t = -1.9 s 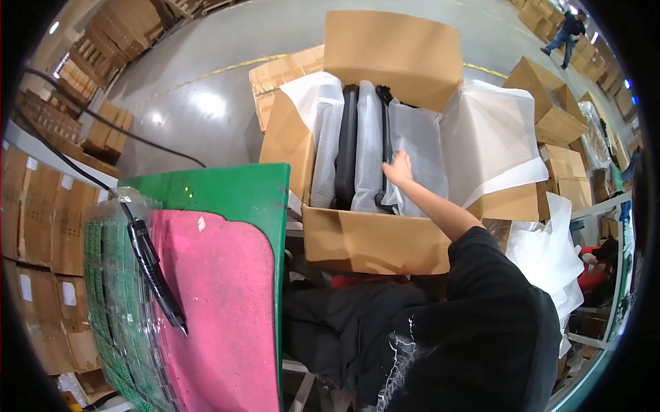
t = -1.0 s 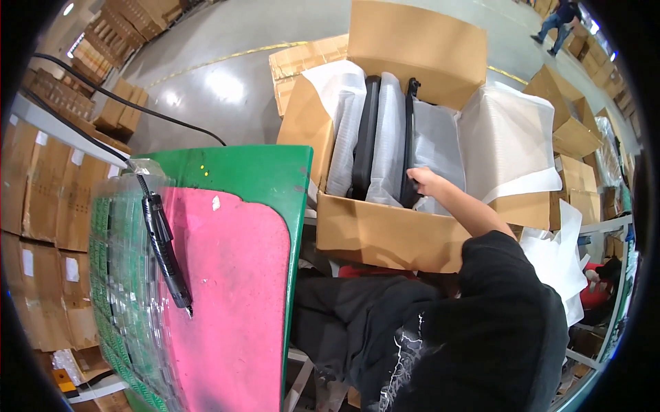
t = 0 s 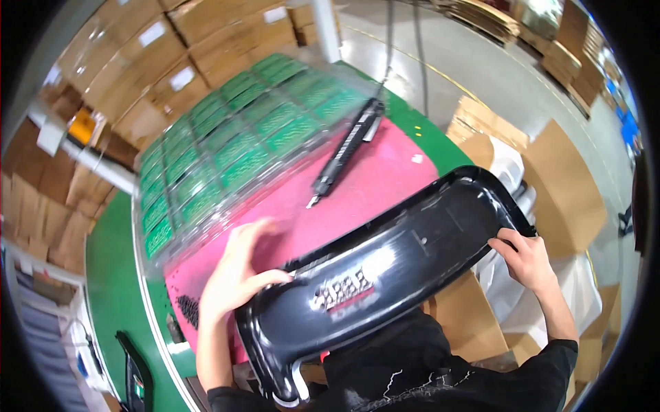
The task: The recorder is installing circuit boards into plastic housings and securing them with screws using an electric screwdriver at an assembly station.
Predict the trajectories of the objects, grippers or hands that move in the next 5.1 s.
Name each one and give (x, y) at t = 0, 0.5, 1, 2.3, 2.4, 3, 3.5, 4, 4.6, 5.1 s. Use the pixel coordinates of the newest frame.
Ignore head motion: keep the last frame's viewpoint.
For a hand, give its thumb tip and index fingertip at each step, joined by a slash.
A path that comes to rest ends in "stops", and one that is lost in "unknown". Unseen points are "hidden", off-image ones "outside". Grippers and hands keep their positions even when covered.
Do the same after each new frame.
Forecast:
glossy black plastic housing: (382, 268) (328, 271) (341, 261) stops
green circuit board: hidden hidden hidden (332, 295) (330, 292) (310, 267) (309, 267) stops
black electric screwdriver: (349, 147) (349, 147) (349, 147) (349, 147) (349, 147) (349, 147) (349, 147) (349, 147) (352, 139) (322, 141)
left hand: (287, 275)/(269, 221) (269, 257)/(257, 250) (272, 252)/(258, 247) (304, 329)/(302, 278) (303, 326)/(301, 276) (294, 309)/(279, 270) (295, 308)/(280, 270) (215, 295)/(202, 285) (209, 290)/(211, 288) (248, 260)/(249, 253)
right hand: (509, 252)/(499, 241) (264, 199)/(239, 182) (186, 188)/(180, 161) (371, 281)/(359, 259) (368, 285)/(356, 257) (353, 273)/(329, 236) (358, 270)/(332, 233) (389, 127)/(373, 93) (347, 116)/(368, 90) (322, 108)/(311, 109)

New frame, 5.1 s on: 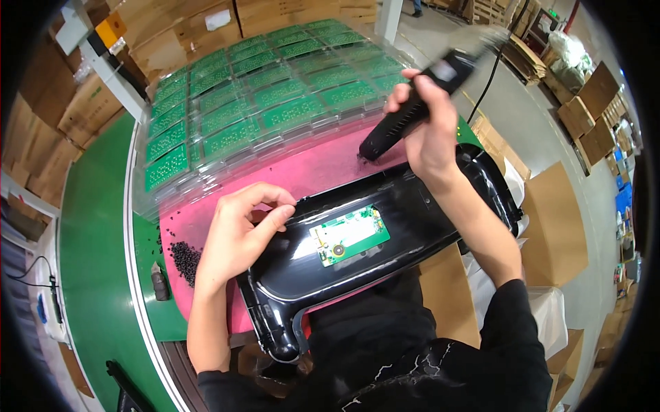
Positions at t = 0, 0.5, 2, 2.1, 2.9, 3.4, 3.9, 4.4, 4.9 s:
black electric screwdriver: (418, 105) (442, 195) (443, 159) (445, 158) (427, 142) (410, 209) (391, 204) (385, 180) (359, 164)
bunch of small black screws: (295, 204) (333, 225) (320, 226) (320, 225) (334, 234) (343, 241) (335, 237) hidden hidden
left hand: (288, 210)/(289, 202) (319, 232)/(321, 219) (317, 230)/(317, 218) (317, 231)/(319, 217) (294, 259)/(324, 240) (336, 249)/(342, 227) (332, 242)/(337, 228) (295, 195)/(293, 201) (299, 214)/(293, 212)
right hand: (427, 76)/(406, 74) (579, 183)/(524, 151) (515, 152)/(431, 141) (502, 148)/(424, 143) (400, 165)/(376, 153) (552, 219)/(497, 178) (538, 222)/(459, 181) (399, 189)/(348, 174) (326, 202)/(306, 178)

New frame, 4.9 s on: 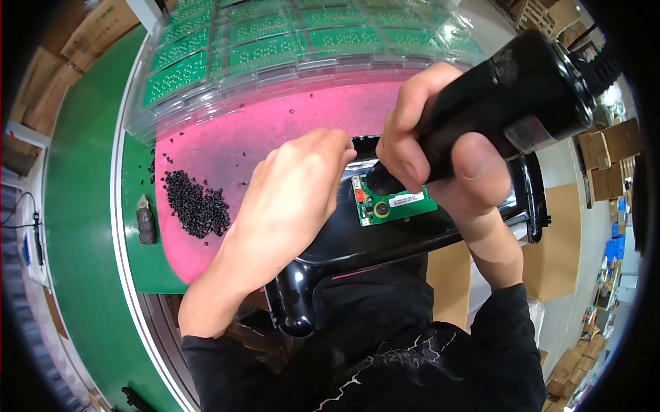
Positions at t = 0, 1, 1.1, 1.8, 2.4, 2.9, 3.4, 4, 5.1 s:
black electric screwdriver: (480, 115) (525, 195) (512, 196) (496, 199) (532, 224) (548, 192) (534, 183) (517, 183) (480, 84)
left hand: (345, 158)/(337, 154) (386, 210)/(380, 203) (376, 180)/(367, 177) (359, 191)/(352, 181) (381, 219)/(381, 201) (357, 169)/(340, 130) (346, 155)/(344, 128) (343, 170)/(342, 137) (87, 306)/(73, 282)
right hand: (473, 152)/(400, 111) (613, 239)/(557, 179) (583, 234)/(502, 176) (536, 262)/(462, 183) (614, 298)/(593, 215) (596, 216)/(541, 167) (562, 201)/(507, 159) (564, 227)/(511, 174) (495, 245)/(508, 250)

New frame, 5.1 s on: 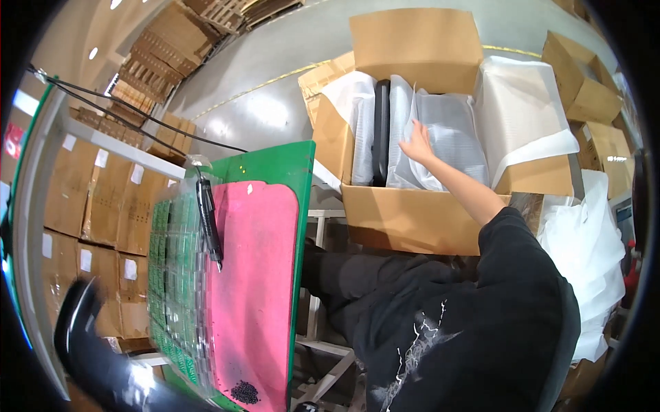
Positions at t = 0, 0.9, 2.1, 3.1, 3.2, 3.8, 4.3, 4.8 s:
glossy black plastic housing: (124, 376) outside stops
glossy black plastic housing: (381, 132) (388, 132) (298, 276) (272, 293) stops
green circuit board: hidden hidden (183, 374) (183, 380) (166, 378) (188, 331) (253, 330) (241, 319)
left hand: outside outside (252, 330)/(227, 313) (239, 332)/(227, 328) (242, 332)/(219, 327) (238, 354)/(208, 332) (271, 354)/(242, 332) (267, 346)/(243, 331)
right hand: (398, 145)/(408, 124) (385, 154)/(397, 133) (286, 182)/(276, 188) (185, 365)/(184, 365) (170, 363)/(168, 362) (177, 304)/(179, 308) (270, 293)/(262, 296) (269, 295)/(237, 291)

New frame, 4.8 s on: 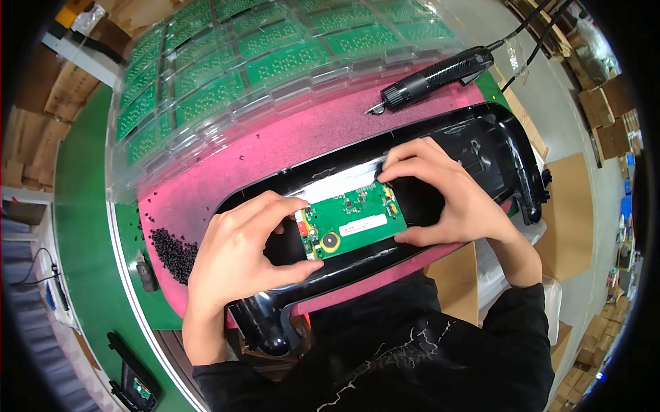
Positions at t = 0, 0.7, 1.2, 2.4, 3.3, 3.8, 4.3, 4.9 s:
black electric screwdriver: (436, 78) (436, 78) (436, 78) (432, 47) (463, 165) (467, 158) (444, 284) (429, 313)
bunch of small black screws: hidden hidden hidden hidden hidden (305, 209) (321, 224) (320, 237)
left hand: (310, 266)/(302, 208) (308, 257)/(296, 204) (315, 252)/(305, 202) (195, 239)/(197, 230) (236, 181)/(245, 184) (301, 214)/(294, 206) (316, 236)/(306, 220) (319, 246)/(307, 226)
right hand: (405, 235)/(388, 180) (400, 221)/(380, 172) (405, 221)/(382, 170) (442, 14)/(472, 7) (576, 152)/(442, 62) (577, 141)/(476, 78) (605, 297)/(546, 203) (594, 332)/(560, 225)

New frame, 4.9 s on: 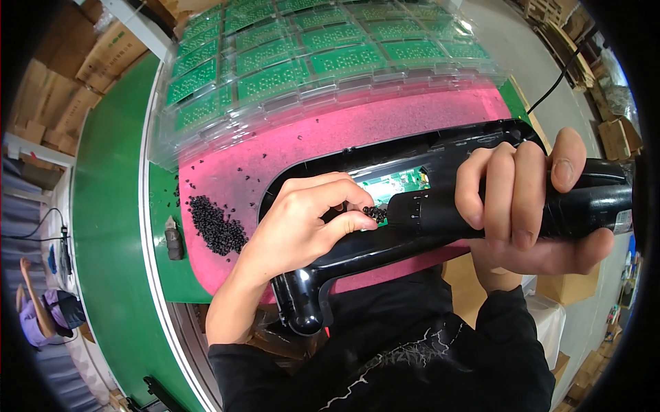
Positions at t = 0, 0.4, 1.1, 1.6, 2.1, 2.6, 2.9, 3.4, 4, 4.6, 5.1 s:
black electric screwdriver: (510, 204) (515, 189) (527, 135) (516, 127) (523, 149) (509, 216) (500, 219) (498, 216) (475, 140) (465, 147) (453, 114)
left hand: (371, 223)/(363, 202) (368, 218)/(368, 200) (344, 186)/(346, 176) (364, 220)/(361, 213) (361, 215)/(359, 209) (368, 207)/(371, 210) (366, 203)/(368, 205) (362, 200)/(368, 206) (345, 178)/(336, 188) (339, 188)/(336, 190) (347, 194)/(340, 193)
right hand: (610, 257)/(570, 167) (600, 252)/(552, 165) (580, 144)/(506, 100) (517, 119)/(473, 101) (535, 166)/(481, 118) (608, 267)/(580, 188) (597, 288)/(575, 194) (598, 288)/(569, 194) (485, 147)/(416, 113) (448, 162)/(404, 113) (391, 157)/(373, 114)

